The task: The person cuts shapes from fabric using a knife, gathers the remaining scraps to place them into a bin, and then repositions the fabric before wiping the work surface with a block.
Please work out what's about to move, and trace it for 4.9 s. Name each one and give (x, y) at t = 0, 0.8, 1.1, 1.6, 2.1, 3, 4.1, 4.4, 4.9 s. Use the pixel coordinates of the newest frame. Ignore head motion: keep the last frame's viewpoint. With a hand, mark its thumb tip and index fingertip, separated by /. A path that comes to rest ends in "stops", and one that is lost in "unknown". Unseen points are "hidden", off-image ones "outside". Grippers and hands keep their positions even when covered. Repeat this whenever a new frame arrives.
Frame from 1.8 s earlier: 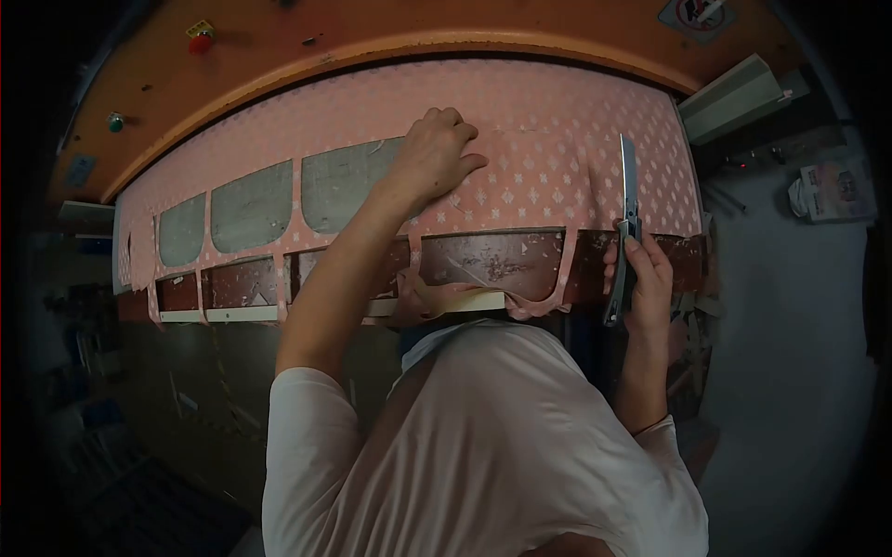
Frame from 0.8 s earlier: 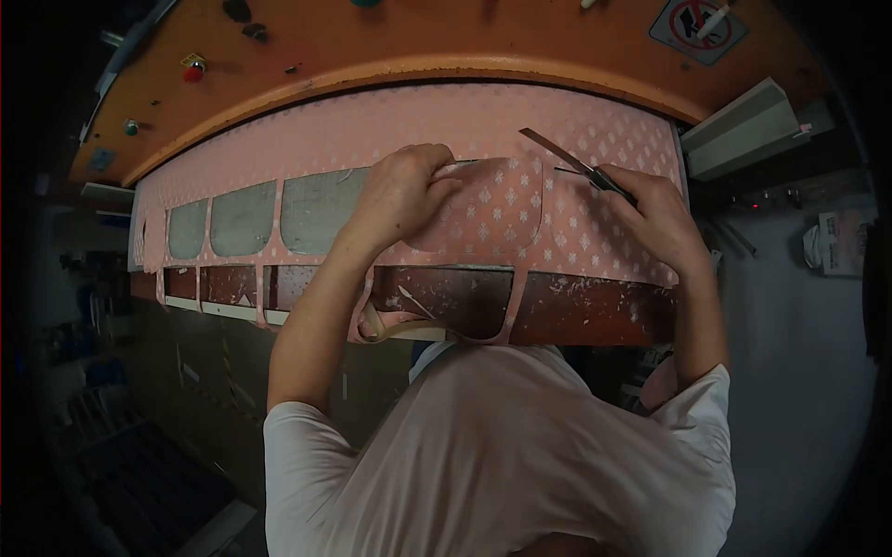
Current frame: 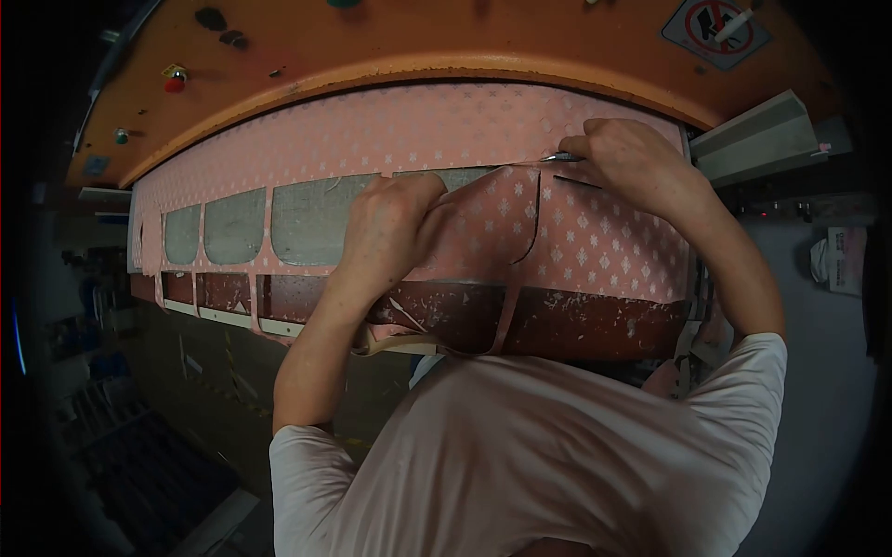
utility knife: (562, 157) (573, 219) (575, 253) (530, 332) (461, 360) (405, 357) (391, 357) (368, 354) (348, 350)
pink patterned fabric piece: (478, 223) (466, 227) (468, 230) (487, 272) (430, 293) (375, 283) (364, 291) (355, 297) (309, 268)
left hand: (442, 208)/(428, 204) (421, 221)/(408, 207) (462, 198)/(451, 180) (457, 255)/(458, 241) (411, 282)/(418, 266) (355, 271)/(365, 247) (339, 277)/(346, 253) (325, 267)/(335, 242) (286, 248)/(289, 223)
right hand: (582, 168)/(583, 156) (597, 234)/(597, 234) (582, 265)/(579, 268) (531, 314)/(518, 317) (464, 344)/(456, 345) (407, 344)/(404, 341) (388, 335)/(387, 332) (363, 342)/(362, 337) (344, 336)/(343, 336)

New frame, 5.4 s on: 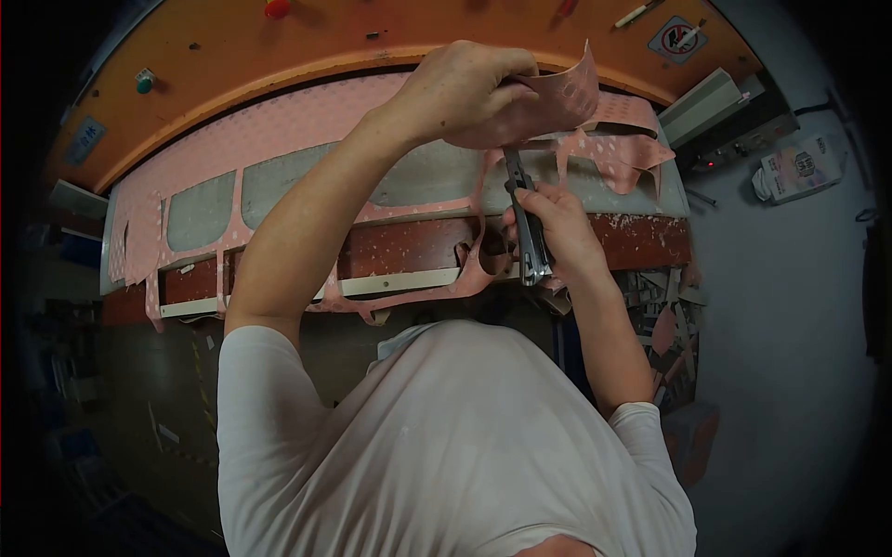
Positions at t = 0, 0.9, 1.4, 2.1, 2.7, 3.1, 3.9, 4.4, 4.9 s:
utility knife: (525, 214) (537, 249) (531, 244) (654, 206) (675, 155) (701, 190) (700, 163) (689, 157) (684, 160)
pink patterned fabric piece: (541, 109) (318, 153) (147, 236) hidden hidden hidden hidden hidden hidden
pink patterned fabric piece: (622, 156) (622, 156) (622, 156) (622, 156) (647, 166) (668, 167) (662, 168) (671, 172) (675, 172)
pink fabric sheet with cutouts: (341, 123) (341, 123) (341, 123) (489, 116) (525, 114) stops
left hand: (522, 91)/(524, 74) (281, 158)/(268, 140) (172, 228)/(159, 220) (589, 167)/(581, 163) (654, 185)/(647, 174) (649, 189)/(626, 172) (656, 166)/(645, 161) (668, 177)/(659, 174) (673, 178)/(664, 176)
right hand: (518, 194)/(507, 201) (539, 251)/(527, 246) (533, 248)/(520, 243) (657, 215)/(645, 208) (671, 168)/(673, 159) (698, 183)/(693, 180) (706, 178)/(701, 165) (699, 171)/(695, 166) (690, 172)/(689, 171)

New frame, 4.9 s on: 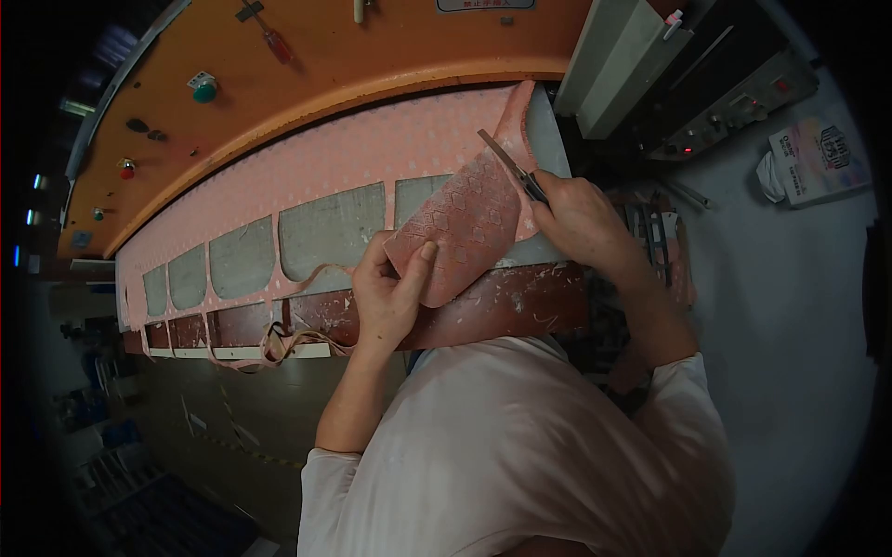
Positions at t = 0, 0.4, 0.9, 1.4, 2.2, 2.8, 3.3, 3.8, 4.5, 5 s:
utility knife: (528, 182) (530, 172) (551, 192) (553, 183) (495, 203) (501, 214) (271, 264) (199, 291) (186, 290) (189, 286)
pink patterned fabric piece: (457, 227) (421, 207) (441, 210) (405, 205) (425, 221) (302, 268) (133, 308) (124, 308) (120, 300) (124, 306)
left hand: (430, 248)/(419, 245) (371, 202)/(369, 194) (390, 213)/(369, 191) (375, 222)/(350, 195) (403, 243)/(377, 210) (271, 278)/(253, 261) (129, 315)/(124, 317) (140, 307)/(124, 304) (122, 313)/(126, 314) (138, 318)/(136, 317)
right hand: (540, 202)/(547, 197) (537, 195)/(537, 175) (558, 215)/(558, 189) (567, 210)/(557, 180) (496, 208)/(489, 209) (506, 219)/(494, 205) (271, 277)/(274, 260) (196, 298)/(201, 282) (184, 301)/(188, 283) (187, 296)/(192, 279)

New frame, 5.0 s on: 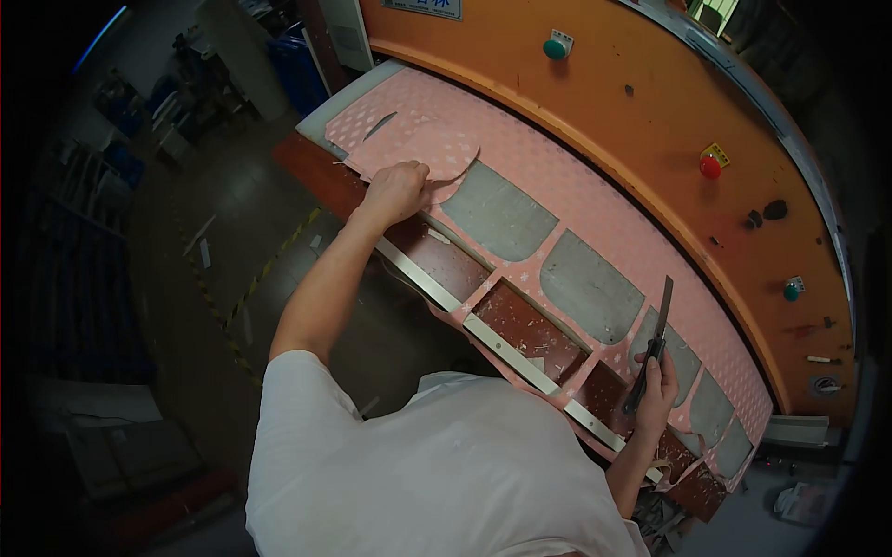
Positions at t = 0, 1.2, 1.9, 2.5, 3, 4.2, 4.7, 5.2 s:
utility knife: (654, 348) (675, 315) (676, 323) stops
stack of pink fabric pieces: (417, 153) (417, 153) (405, 153) (394, 174) (428, 111) (442, 122) stops
left hand: (426, 192)/(418, 182) (407, 172)/(371, 157) (369, 175)/(372, 176) (359, 172)/(356, 166) (379, 110)/(360, 80) (407, 117)/(400, 108) (405, 119)/(396, 110) (404, 125)/(395, 114)
right hand: (654, 360)/(654, 342) (669, 329)/(685, 314) (472, 152)/(488, 130) (406, 140)/(439, 134) (449, 118)/(471, 106) (455, 128)/(474, 123) (457, 137)/(474, 137) (455, 138)/(476, 140)

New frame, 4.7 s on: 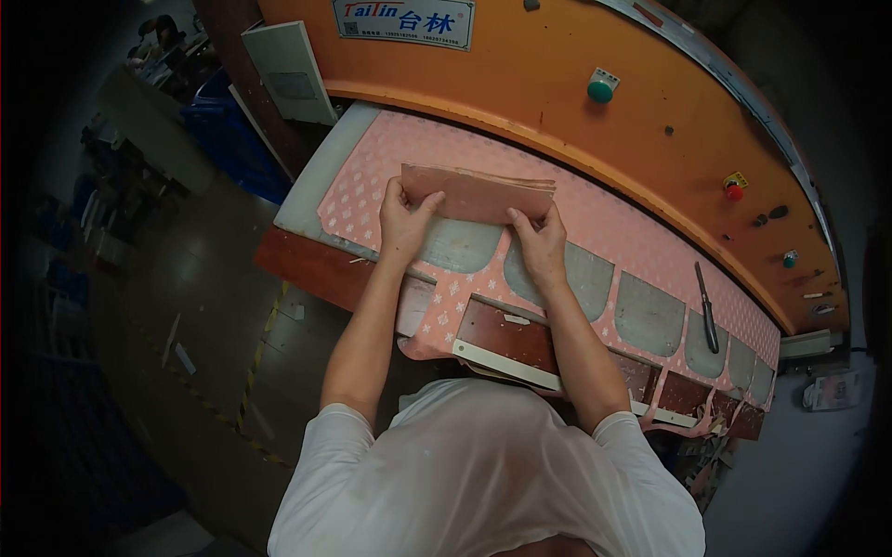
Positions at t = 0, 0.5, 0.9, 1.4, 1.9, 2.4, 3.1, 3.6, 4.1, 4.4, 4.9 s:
stack of pink fabric pieces: (477, 195) (482, 198) (600, 246) (671, 471) (629, 536) outside outside outside stops
left hand: (439, 195)/(418, 182) (445, 205)/(423, 190) (579, 253)/(561, 233) (662, 473)/(661, 460) (637, 533)/(636, 524) (661, 553)/(664, 546) outside outside outside outside/(666, 555) (643, 544)/(643, 533)
right hand: (513, 210)/(525, 203) (513, 212)/(528, 206) (640, 275)/(643, 267) (680, 499)/(680, 496) (625, 555)/(620, 556) outside outside outside outside outside outside

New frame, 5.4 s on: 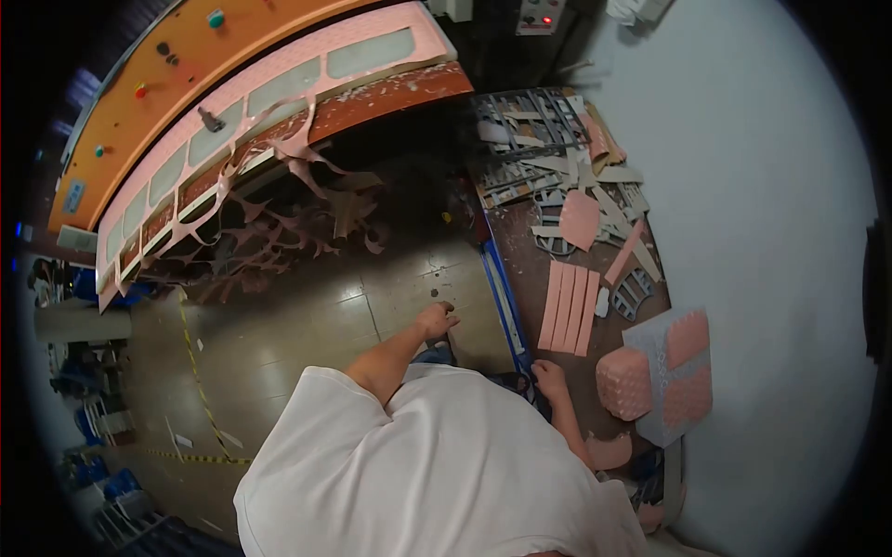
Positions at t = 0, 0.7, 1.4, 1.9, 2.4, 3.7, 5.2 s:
utility knife: (210, 120) (210, 120) (206, 120) (217, 109) outside outside (299, 20)
pink fabric sheet with cutouts: (209, 118) (209, 118) (209, 118) (209, 118) (209, 118) (259, 104) (224, 118)
left hand: (457, 320)/(450, 308) (350, 342)/(349, 345) (280, 231)/(281, 230) (245, 147)/(245, 140) (386, 23)/(390, 39) (334, 63)/(325, 68) (198, 130)/(206, 130)
right hand: (533, 365)/(533, 364) (271, 148)/(277, 142) (203, 131)/(214, 108) (215, 105)/(222, 98) outside outside (300, 10)/(302, 12)

